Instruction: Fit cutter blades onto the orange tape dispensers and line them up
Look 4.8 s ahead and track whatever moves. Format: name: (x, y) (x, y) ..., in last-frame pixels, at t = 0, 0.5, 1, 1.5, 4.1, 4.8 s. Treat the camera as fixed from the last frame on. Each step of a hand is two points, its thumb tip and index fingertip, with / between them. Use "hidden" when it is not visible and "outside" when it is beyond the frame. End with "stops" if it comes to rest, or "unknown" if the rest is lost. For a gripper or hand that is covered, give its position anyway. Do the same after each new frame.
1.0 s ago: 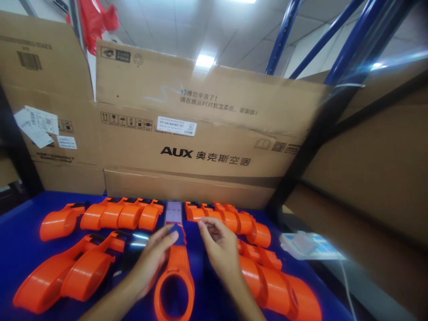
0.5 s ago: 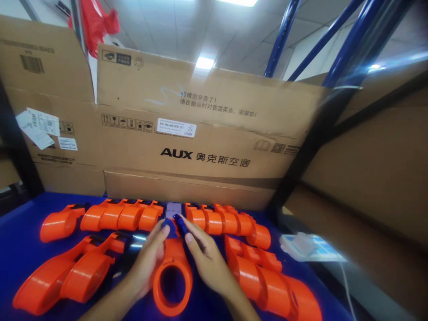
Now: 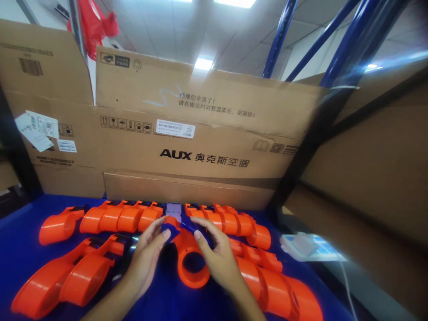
orange tape dispenser: (188, 253) (187, 250) (182, 244) (177, 231) (15, 284) (25, 265)
orange tape dispenser: (247, 272) (247, 272) (247, 272) (247, 272) (247, 272) (238, 270)
translucent blue plastic plate: (193, 228) (188, 229) (189, 233) (182, 239) hidden hidden
left hand: (168, 228)/(168, 216) (169, 227)/(168, 215) (164, 230)/(162, 211) (171, 234)/(162, 216) (54, 233)/(53, 227) (185, 232)/(186, 235)
right hand: (197, 230)/(193, 217) (194, 232)/(189, 219) (189, 244)/(191, 216) (188, 248)/(184, 226) (210, 232)/(212, 208) (234, 255)/(238, 243)

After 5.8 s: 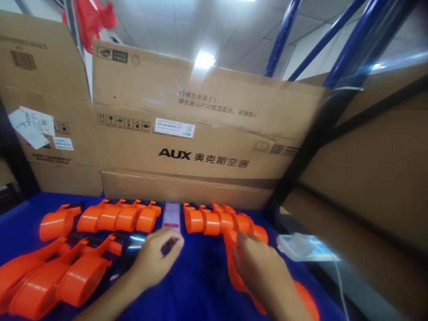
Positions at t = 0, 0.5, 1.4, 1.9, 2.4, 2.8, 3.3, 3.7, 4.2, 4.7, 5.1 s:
orange tape dispenser: (234, 259) (187, 232) (148, 228) (157, 236) (156, 255) (156, 256) (164, 270) (164, 270) (172, 270) (168, 267) (171, 270)
metal cutter blade: hidden hidden (139, 277) (163, 271) (176, 244) (188, 236) (197, 219) (198, 219) (191, 217) (186, 216) (178, 218)
left hand: (180, 240)/(182, 246) (177, 232)/(175, 209) (148, 206)/(148, 207) (156, 211)/(156, 205) (161, 214)/(159, 214) (162, 214)/(161, 216) (169, 223)/(169, 225) (170, 222)/(170, 225) (174, 225)/(175, 225) (172, 223)/(173, 219) (175, 228)/(177, 223)
right hand: (241, 245)/(240, 245) (189, 234)/(188, 234) (153, 286)/(144, 284) (167, 279)/(165, 266) (182, 248)/(179, 251) (186, 234)/(189, 241) (197, 219)/(195, 220) (197, 220)/(196, 223) (197, 219)/(197, 217) (197, 222)/(195, 223) (190, 227)/(186, 222)

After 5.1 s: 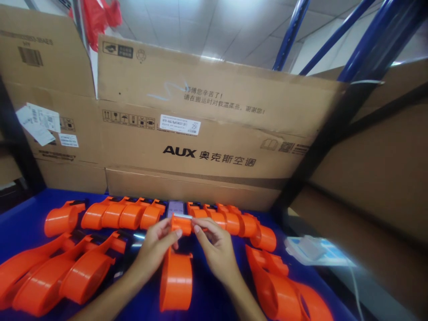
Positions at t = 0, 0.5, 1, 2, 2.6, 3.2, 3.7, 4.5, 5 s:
orange tape dispenser: (177, 271) (171, 266) (166, 261) (179, 275) (175, 275) (173, 274) (172, 272) stops
glossy black blade cover: hidden (176, 249) (194, 226) (182, 223) (182, 223) (183, 224) (180, 223) stops
small blue plastic clip: hidden hidden hidden hidden hidden (205, 255) (207, 232) (199, 239) (187, 240)
right hand: (195, 227)/(191, 222) (177, 259)/(174, 252) (194, 232)/(193, 228) (202, 229)/(197, 224) (216, 259)/(220, 255) (204, 257)/(208, 254) (200, 228)/(203, 234) (194, 235)/(194, 215) (193, 237)/(190, 215)

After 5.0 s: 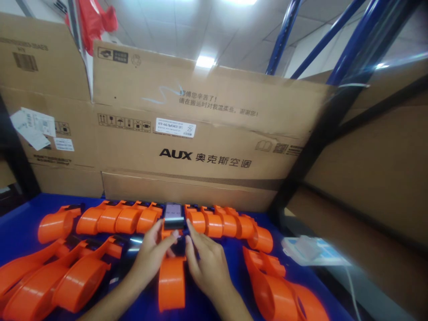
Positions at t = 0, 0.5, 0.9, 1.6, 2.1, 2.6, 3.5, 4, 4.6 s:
orange tape dispenser: (172, 274) (173, 273) (173, 274) (173, 287) (170, 287) (163, 273) (186, 281) (189, 260) (191, 254)
glossy black blade cover: (174, 223) (174, 223) (174, 222) (185, 235) hidden hidden hidden hidden hidden
translucent blue plastic plate: hidden hidden hidden hidden hidden (187, 252) (195, 234) (188, 229) (190, 231)
left hand: (178, 229)/(177, 224) (177, 229)/(177, 226) (177, 229)/(176, 228) (189, 248)/(190, 224) (189, 243)/(193, 232) (171, 223)/(176, 216) (178, 233)/(182, 221) (173, 230)/(173, 213) (174, 230)/(170, 212)
right hand: (189, 239)/(187, 217) (191, 238)/(187, 217) (190, 240)/(186, 218) (198, 228)/(190, 218) (188, 233)/(193, 233) (189, 250)/(190, 247) (199, 224)/(193, 226) (193, 234)/(191, 227) (192, 237)/(193, 224)

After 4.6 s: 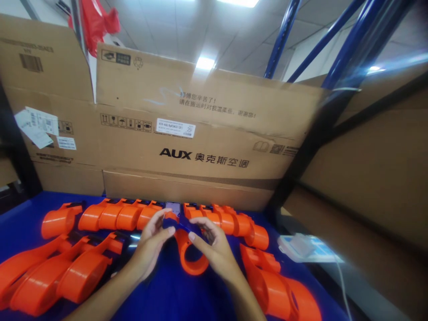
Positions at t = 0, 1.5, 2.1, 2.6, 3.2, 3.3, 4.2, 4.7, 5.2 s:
orange tape dispenser: (190, 250) (176, 222) (182, 229) (191, 254) (198, 244) (220, 251) (242, 267) (243, 276) (243, 276)
glossy black blade cover: hidden hidden hidden (178, 208) (176, 210) (196, 214) (236, 244) stops
left hand: (174, 227)/(170, 210) (173, 228)/(166, 211) (169, 227)/(168, 208) (178, 236)/(175, 208) (179, 229)/(180, 220) (182, 234)/(184, 219) (180, 234)/(185, 226) (192, 256)/(195, 253) (192, 257)/(196, 254)
right hand: (191, 233)/(192, 221) (185, 243)/(185, 217) (189, 241)/(194, 213) (197, 225)/(191, 237) (205, 252)/(207, 239) (223, 256)/(226, 246) (240, 263)/(249, 253) (276, 300)/(255, 259) (282, 298)/(259, 261)

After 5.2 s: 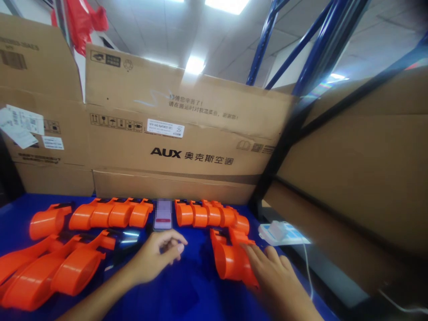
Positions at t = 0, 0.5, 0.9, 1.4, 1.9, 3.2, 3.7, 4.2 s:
orange tape dispenser: (246, 259) (221, 228) (153, 224) (130, 212) (133, 213) hidden (153, 245) hidden
metal cutter blade: hidden hidden hidden hidden hidden hidden (178, 221) (171, 242)
left hand: (182, 245)/(186, 242) (176, 232)/(181, 221) (155, 208)/(161, 205) (126, 194)/(137, 197) (132, 196)/(139, 201) unknown
right hand: (259, 274)/(241, 246) (227, 246)/(227, 214) (161, 251)/(164, 210) (149, 234)/(142, 230) (149, 244)/(144, 238) unknown

